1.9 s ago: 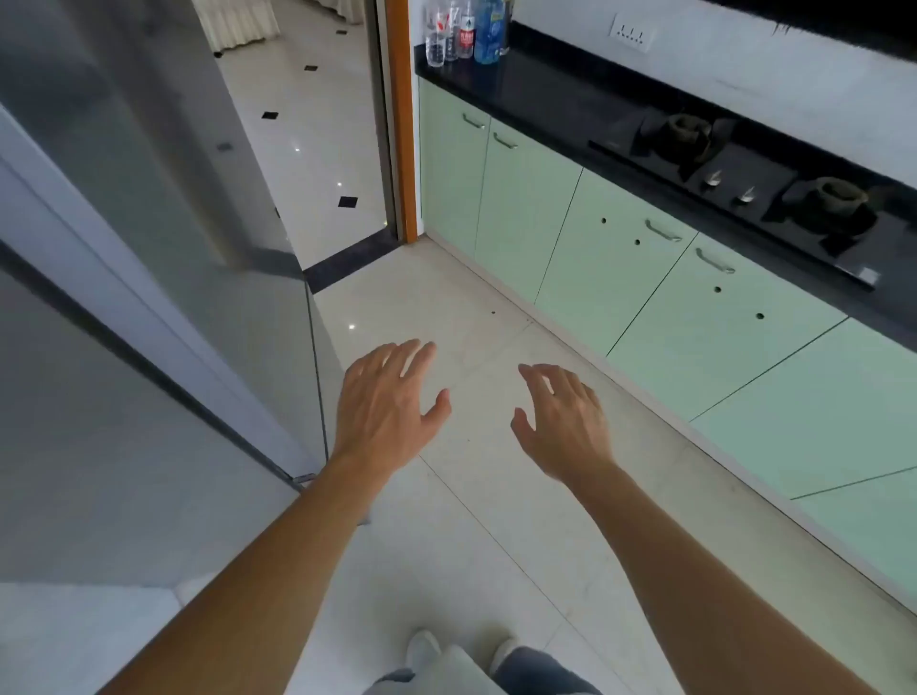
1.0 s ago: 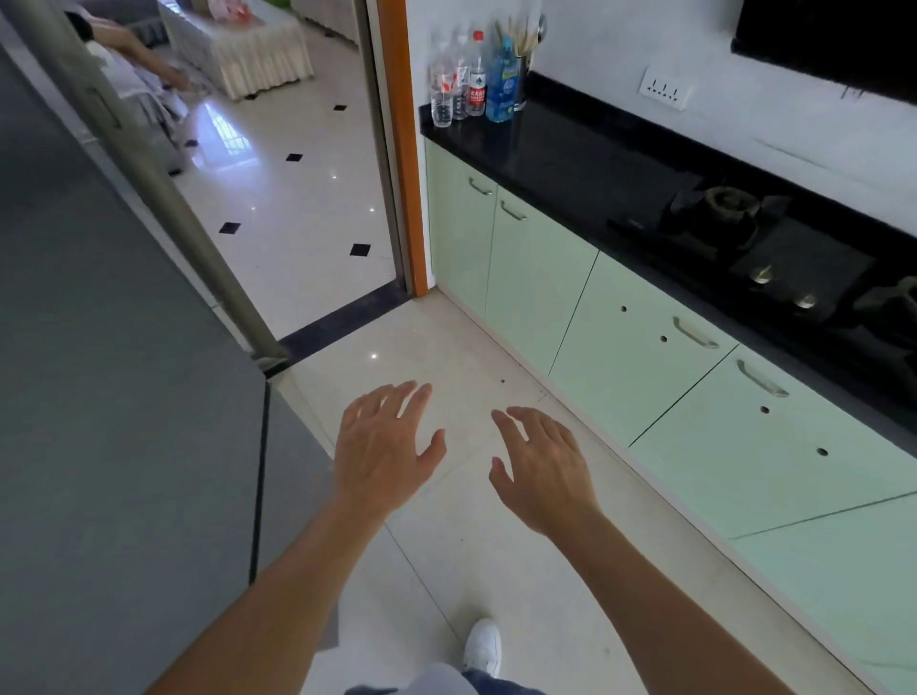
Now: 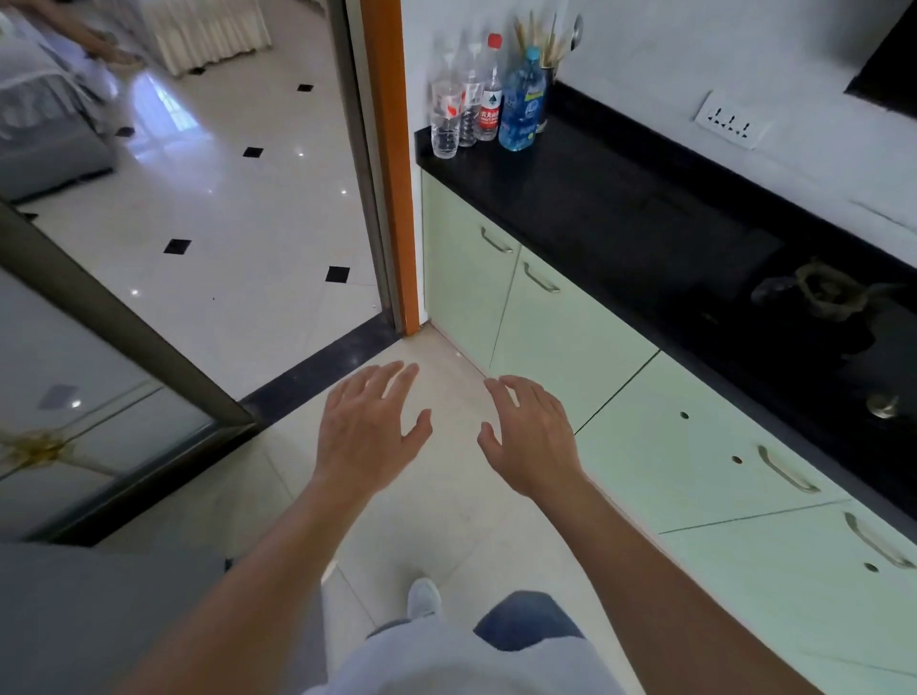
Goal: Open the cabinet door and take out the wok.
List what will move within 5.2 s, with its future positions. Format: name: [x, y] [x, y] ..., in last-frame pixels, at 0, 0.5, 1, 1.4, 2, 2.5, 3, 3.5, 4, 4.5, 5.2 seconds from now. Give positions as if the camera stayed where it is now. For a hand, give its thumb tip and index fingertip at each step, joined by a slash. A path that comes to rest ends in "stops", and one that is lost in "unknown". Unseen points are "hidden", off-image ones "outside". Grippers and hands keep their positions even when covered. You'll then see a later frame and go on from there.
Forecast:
pale green cabinet door: [467, 275] [467, 275] [467, 275] [467, 275] [467, 275] [465, 275] [449, 274] [414, 264] [412, 260] [395, 257] [383, 258]
pale green cabinet door: [565, 344] [565, 344] [565, 344] [565, 344] [565, 344] [567, 353] [560, 368] [564, 412] [578, 428] [595, 453] [607, 486]
left hand: [427, 413]/[409, 371] [434, 288]/[421, 264] [472, 216]/[464, 203] [482, 217]/[483, 208] [483, 258]/[496, 244] [486, 261]/[501, 248] [447, 278]/[459, 264] [398, 268]/[401, 256] [391, 280]/[427, 270] [370, 283]/[387, 267] [464, 301]/[473, 293]
right hand: [488, 430]/[495, 392] [475, 313]/[483, 289] [502, 245]/[510, 229] [513, 255]/[528, 247] [507, 278]/[529, 271] [506, 283]/[525, 275] [486, 312]/[504, 303] [500, 375]/[495, 388] [488, 399]/[513, 371] [492, 407]/[526, 401] [520, 346]/[542, 342]

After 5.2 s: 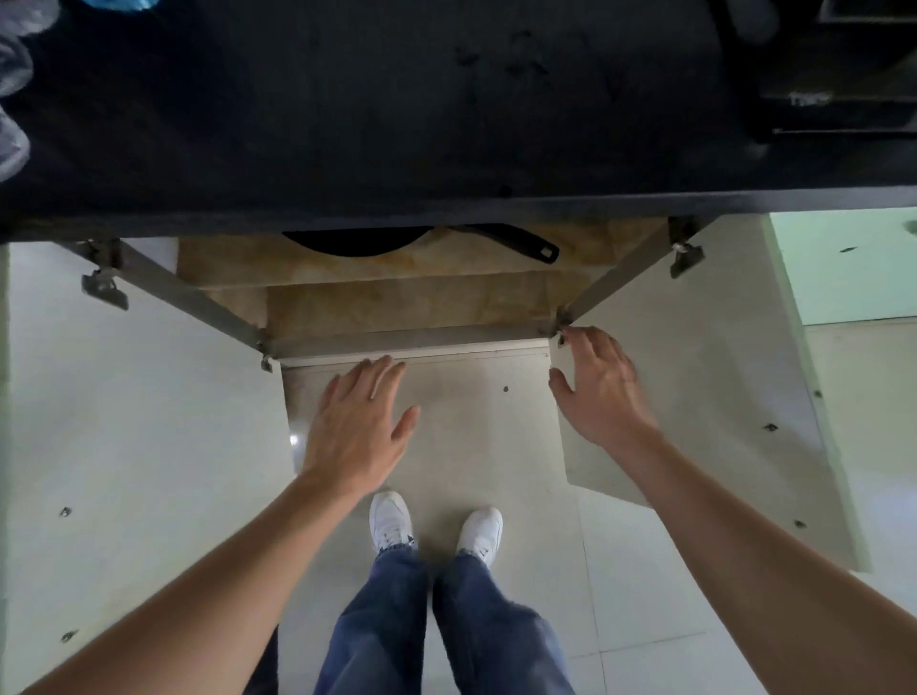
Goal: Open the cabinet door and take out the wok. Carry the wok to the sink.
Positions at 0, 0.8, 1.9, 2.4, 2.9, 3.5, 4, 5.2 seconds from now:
black wok with long handle: [358, 239] [384, 238] [402, 253] [418, 264] [467, 349] [543, 571] hidden hidden
left hand: [416, 406]/[396, 364] [461, 296]/[449, 282] [449, 319]/[451, 322] [460, 357]/[461, 359] [494, 500]/[494, 500] outside outside outside
right hand: [555, 375]/[569, 334] [487, 287]/[505, 284] [422, 361]/[431, 367] [437, 392]/[439, 410] [464, 543]/[462, 554] outside outside outside

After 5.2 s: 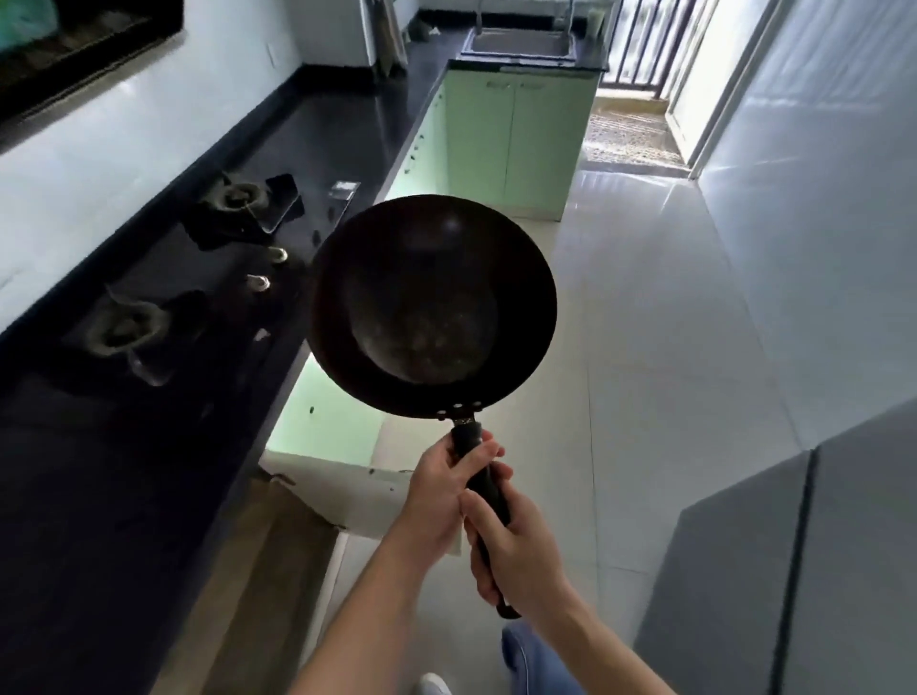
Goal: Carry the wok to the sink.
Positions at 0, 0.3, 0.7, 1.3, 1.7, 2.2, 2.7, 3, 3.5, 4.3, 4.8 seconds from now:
black wok with long handle: [431, 307] [496, 251] [554, 178] [548, 124] [530, 71] [538, 39] [542, 15] [530, 14] outside [507, 3] [509, 17]
left hand: [493, 446]/[494, 441] [540, 368]/[539, 368] [597, 267]/[596, 268] [581, 191]/[580, 195] [555, 130]/[554, 135] [561, 88]/[559, 94] [564, 56]/[563, 62] [553, 53]/[552, 57] [523, 31]/[522, 34] [523, 29]/[523, 31] [524, 36]/[524, 39]
right hand: [466, 498]/[473, 525] [517, 401]/[525, 425] [584, 290]/[589, 301] [572, 206]/[574, 216] [544, 138]/[547, 148] [551, 95]/[555, 104] [558, 62]/[562, 67] [547, 56]/[550, 58] [515, 32]/[518, 34] [516, 26]/[516, 29] [517, 35]/[517, 38]

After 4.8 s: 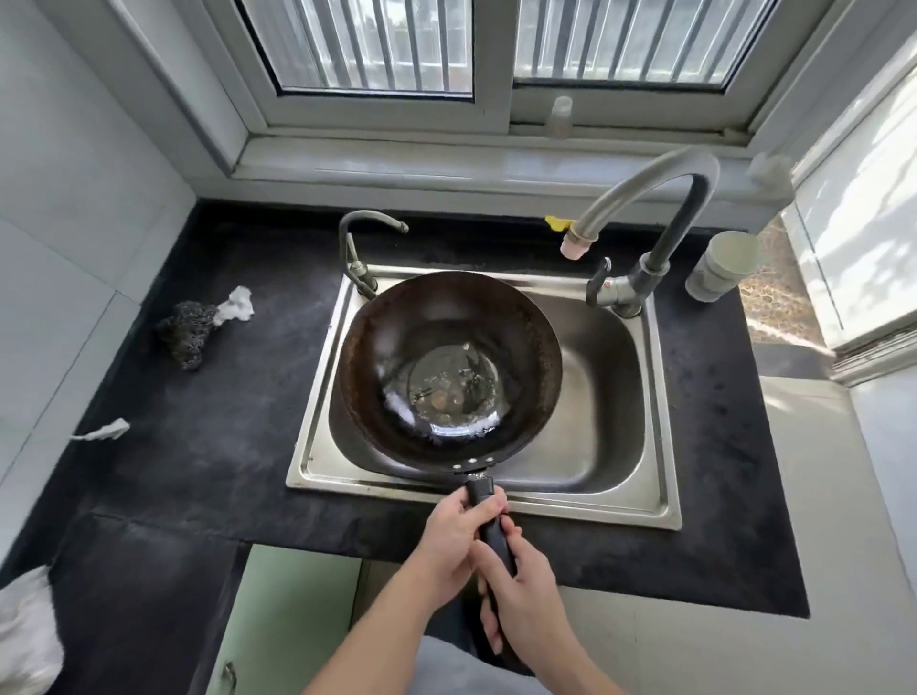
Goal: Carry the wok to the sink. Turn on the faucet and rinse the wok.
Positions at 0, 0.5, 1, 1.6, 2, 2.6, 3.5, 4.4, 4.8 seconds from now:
black wok with long handle: [450, 373] [454, 377] [464, 370] [457, 371] [465, 374] [473, 380] stops
left hand: [507, 504]/[507, 501] [491, 518]/[500, 524] [495, 524]/[500, 538] [484, 524]/[493, 535] [482, 517]/[491, 536] [474, 513]/[485, 543] stops
right hand: [474, 546]/[477, 557] [464, 555]/[461, 571] [470, 547]/[464, 550] [555, 497]/[555, 538] [593, 345]/[608, 312] [588, 308]/[603, 256] [583, 319]/[595, 264] stops

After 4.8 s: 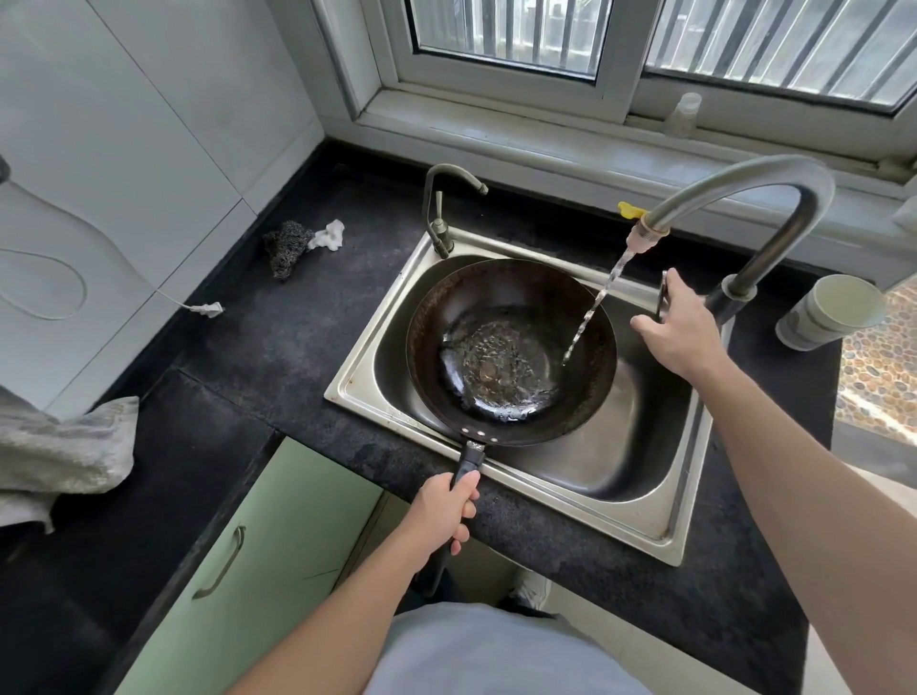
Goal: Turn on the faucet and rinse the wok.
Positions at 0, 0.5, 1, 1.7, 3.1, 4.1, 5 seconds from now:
black wok with long handle: [512, 353] [501, 352] [490, 351] [499, 361] [502, 325] [487, 331] [495, 333]
left hand: [474, 474]/[475, 501] [479, 481]/[483, 495] [480, 485]/[484, 505] [485, 499]/[492, 505] [517, 473]/[523, 475] [518, 473]/[523, 467] [509, 476]/[509, 471]
right hand: [636, 321]/[668, 272] [525, 478]/[537, 468] [421, 519]/[423, 508] [439, 519]/[434, 537] [479, 498]/[469, 518] [467, 511]/[476, 510] [452, 515]/[463, 520]

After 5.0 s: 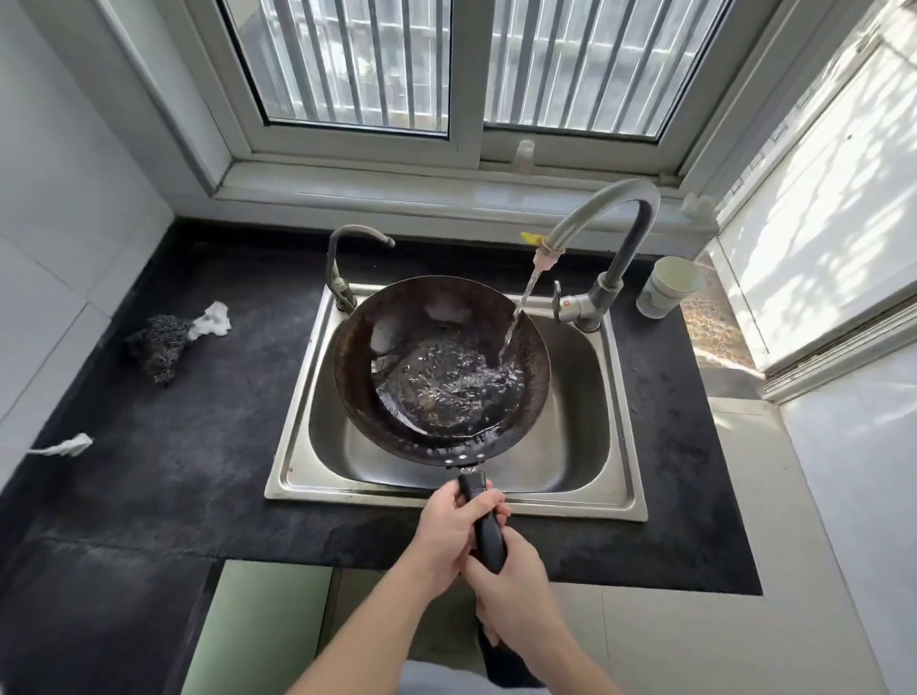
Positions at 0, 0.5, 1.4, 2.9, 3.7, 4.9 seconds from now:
black wok with long handle: [441, 371] [440, 394] [442, 391] [431, 390] [409, 385] [410, 393]
left hand: [497, 500]/[495, 495] [498, 524]/[496, 518] [499, 520]/[498, 513] [494, 516]/[491, 509] [473, 512]/[468, 509] [475, 520]/[474, 513]
right hand: [459, 561]/[469, 562] [459, 582]/[466, 582] [461, 578]/[467, 571] [462, 578]/[467, 563] [440, 574]/[444, 557] [451, 588]/[457, 580]

